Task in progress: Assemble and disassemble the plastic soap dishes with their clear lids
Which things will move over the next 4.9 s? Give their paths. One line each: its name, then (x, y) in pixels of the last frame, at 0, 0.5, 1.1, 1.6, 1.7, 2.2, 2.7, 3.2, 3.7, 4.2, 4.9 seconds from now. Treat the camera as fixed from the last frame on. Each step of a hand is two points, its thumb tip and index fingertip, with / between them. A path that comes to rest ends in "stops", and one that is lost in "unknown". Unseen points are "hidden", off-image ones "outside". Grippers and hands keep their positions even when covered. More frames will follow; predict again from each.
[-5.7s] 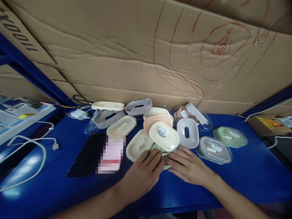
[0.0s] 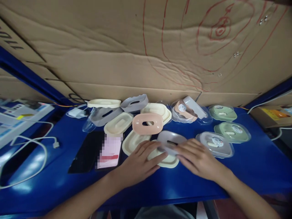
grey slotted soap dish: (172, 143) (163, 148) (162, 152) (162, 152) (164, 154) (164, 155) (192, 176) (251, 161) (247, 149) stops
clear lid with sticker: (182, 109) (182, 109) (182, 108) (184, 137) (177, 150) (166, 152) (195, 174) (253, 160) (248, 147) stops
cream soap dish base: (135, 142) (135, 142) (135, 142) (135, 142) (135, 142) (135, 142) (135, 142) (143, 144) (155, 148) (155, 153) hidden
pink slotted soap dish: (148, 123) (148, 123) (148, 123) (148, 123) (148, 123) (148, 123) (148, 123) (148, 123) (165, 132) (155, 141) (155, 147)
left hand: (158, 162)/(166, 154) (157, 160)/(165, 151) (157, 164)/(162, 156) (155, 161)/(162, 145) (155, 163)/(160, 143) (157, 165)/(162, 152) (156, 163)/(160, 152) (148, 157)/(158, 159) (150, 155)/(158, 147) (153, 156)/(157, 140) (153, 158)/(160, 145)
right hand: (179, 156)/(170, 149) (167, 164)/(161, 156) (181, 120)/(183, 108) (197, 153)/(194, 138) (193, 167)/(188, 153) (174, 171)/(165, 160) (204, 197)/(197, 182) (253, 176)/(259, 163) (177, 145)/(171, 135) (163, 153)/(156, 149) (172, 125)/(167, 119)

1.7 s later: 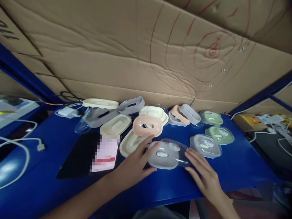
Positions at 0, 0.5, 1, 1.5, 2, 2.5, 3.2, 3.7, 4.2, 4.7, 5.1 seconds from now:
grey slotted soap dish: (162, 155) (162, 156) (188, 175) (235, 160) (232, 149) stops
clear lid with sticker: (175, 151) (164, 153) (190, 173) (237, 158) (233, 147) stops
cream soap dish base: (131, 144) (131, 144) (131, 144) (140, 146) (152, 150) (153, 155) hidden hidden hidden hidden hidden
pink slotted soap dish: (147, 126) (147, 126) (147, 126) (147, 126) (164, 133) (155, 142) (155, 148) (156, 151) (155, 151) (157, 152) (162, 162)
clear lid with sticker: hidden hidden hidden hidden hidden hidden hidden (148, 113) (157, 118) (174, 154) (164, 159)
left hand: (153, 165)/(160, 144) (155, 167)/(160, 153) (155, 164)/(159, 153) (146, 159)/(156, 161) (149, 156)/(156, 148) (150, 158)/(156, 142) (151, 159)/(158, 146) (151, 162)/(158, 149) (151, 163)/(156, 140) (153, 168)/(152, 134) (155, 179)/(163, 147)
right hand: (189, 166)/(185, 153) (172, 171)/(164, 160) (198, 195)/(193, 181) (238, 172)/(241, 161) (175, 147)/(169, 137) (162, 154)/(155, 150) (170, 128)/(165, 122) (138, 114)/(142, 105) (163, 121)/(164, 112) (183, 167)/(184, 154) (173, 176)/(170, 162)

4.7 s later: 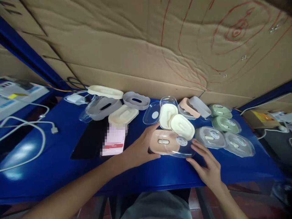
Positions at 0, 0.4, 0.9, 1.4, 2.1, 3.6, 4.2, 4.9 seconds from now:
pink slotted soap dish: (164, 142) (168, 151) (170, 156) (230, 166) (236, 163) stops
clear lid with sticker: (181, 145) (170, 149) (171, 154) (232, 165) (239, 161) stops
cream soap dish base: (182, 127) (182, 127) (182, 127) (182, 127) (183, 132) (176, 145) (200, 159) (190, 175)
grey slotted soap dish: (136, 100) (136, 100) (136, 100) (136, 100) (136, 100) (139, 98) (160, 139) (169, 155)
left hand: (159, 157)/(159, 124) (160, 166)/(170, 137) (160, 173)/(171, 143) (161, 159)/(173, 148) (157, 144)/(165, 135) (137, 105)/(139, 103) (157, 151)/(154, 145) (160, 168)/(166, 159)
right hand: (188, 157)/(191, 146) (178, 165)/(176, 152) (176, 172)/(175, 154) (239, 183)/(241, 167) (181, 146)/(177, 139) (165, 155)/(158, 154) (170, 160)/(173, 138) (180, 169)/(177, 158)

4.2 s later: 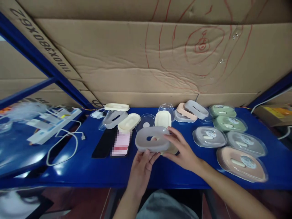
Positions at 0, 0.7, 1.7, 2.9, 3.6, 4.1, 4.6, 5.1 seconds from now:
cream soap dish base: (170, 148) (170, 167) hidden hidden hidden hidden hidden hidden
grey slotted soap dish: (153, 139) (165, 155) (166, 153) (166, 156) (166, 156) (167, 154) (167, 152) (166, 152)
clear lid with sticker: (146, 123) (146, 123) (146, 122) (164, 151) (166, 153) (167, 152) (167, 149) (167, 149)
clear lid with sticker: (167, 110) (167, 110) (167, 110) (167, 110) (167, 110) (167, 109) (162, 111) (177, 157)
left hand: (148, 148)/(149, 145) (157, 167)/(161, 158) (144, 132)/(145, 132) (159, 168)/(157, 153) (164, 131)/(164, 123) (171, 112)/(170, 112) (160, 113)/(156, 110) (162, 142)/(166, 135)
right hand: (162, 157)/(162, 137) (176, 168)/(172, 157) (176, 169)/(174, 151) (175, 169)/(169, 154) (175, 169)/(170, 155) (176, 168)/(170, 153) (176, 168)/(172, 151) (186, 164)/(185, 151)

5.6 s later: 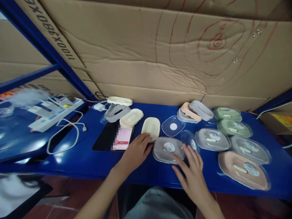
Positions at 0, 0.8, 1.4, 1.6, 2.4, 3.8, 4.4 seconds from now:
cream soap dish base: (151, 129) (150, 160) (153, 160) (153, 159) (153, 170) hidden hidden
grey slotted soap dish: (169, 150) (176, 136) stops
clear lid with sticker: (169, 148) (177, 133) stops
clear lid with sticker: (190, 143) (191, 138) (191, 138) (191, 138) (191, 138) (173, 158) (161, 167)
grey slotted soap dish: (117, 113) (117, 111) (130, 111) (147, 127) (154, 157) (160, 165) (158, 170)
left hand: (150, 144)/(154, 139) (122, 119)/(124, 114) (130, 116)/(130, 113) (145, 137)/(148, 133) (150, 172)/(157, 163) (157, 183)/(149, 147) (158, 186)/(154, 152)
right hand: (176, 167)/(172, 156) (165, 169)/(157, 160) (166, 169)/(158, 157) (165, 169)/(161, 153) (166, 169)/(161, 160) (178, 172)/(175, 159) (171, 188)/(160, 179)

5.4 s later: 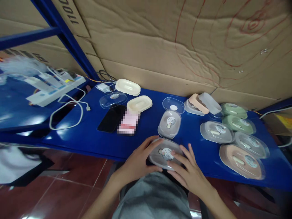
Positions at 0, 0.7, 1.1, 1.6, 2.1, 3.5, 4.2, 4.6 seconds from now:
grey slotted soap dish: (169, 124) (171, 117) (157, 112) (158, 107) stops
clear lid with sticker: (170, 121) (173, 115) (159, 109) (160, 102) stops
clear lid with sticker: (167, 153) (191, 132) (187, 118) (185, 117) stops
clear lid with sticker: (173, 106) (173, 106) (173, 106) (173, 99) (182, 99) (176, 99) (176, 99) (172, 97)
grey slotted soap dish: (165, 155) (189, 134) (185, 120) stops
cream soap dish base: (140, 104) (140, 104) (140, 104) (140, 101) (150, 111) (164, 153) hidden hidden
grey slotted soap dish: (210, 103) (210, 103) (210, 103) (210, 103) (210, 103) (170, 142) (164, 145) (165, 145)
left hand: (162, 169)/(163, 140) (170, 144)/(175, 132) (157, 124)/(159, 118) (140, 108)/(141, 105) (144, 124)/(146, 121) (154, 155)/(161, 144) (158, 157)/(161, 153) (158, 157)/(161, 153)
right hand: (171, 170)/(166, 162) (199, 145)/(194, 133) (185, 126)/(187, 118) (173, 105)/(175, 102) (186, 107)/(182, 107) (179, 157)/(170, 149) (186, 119)/(180, 115) (174, 103)/(173, 103)

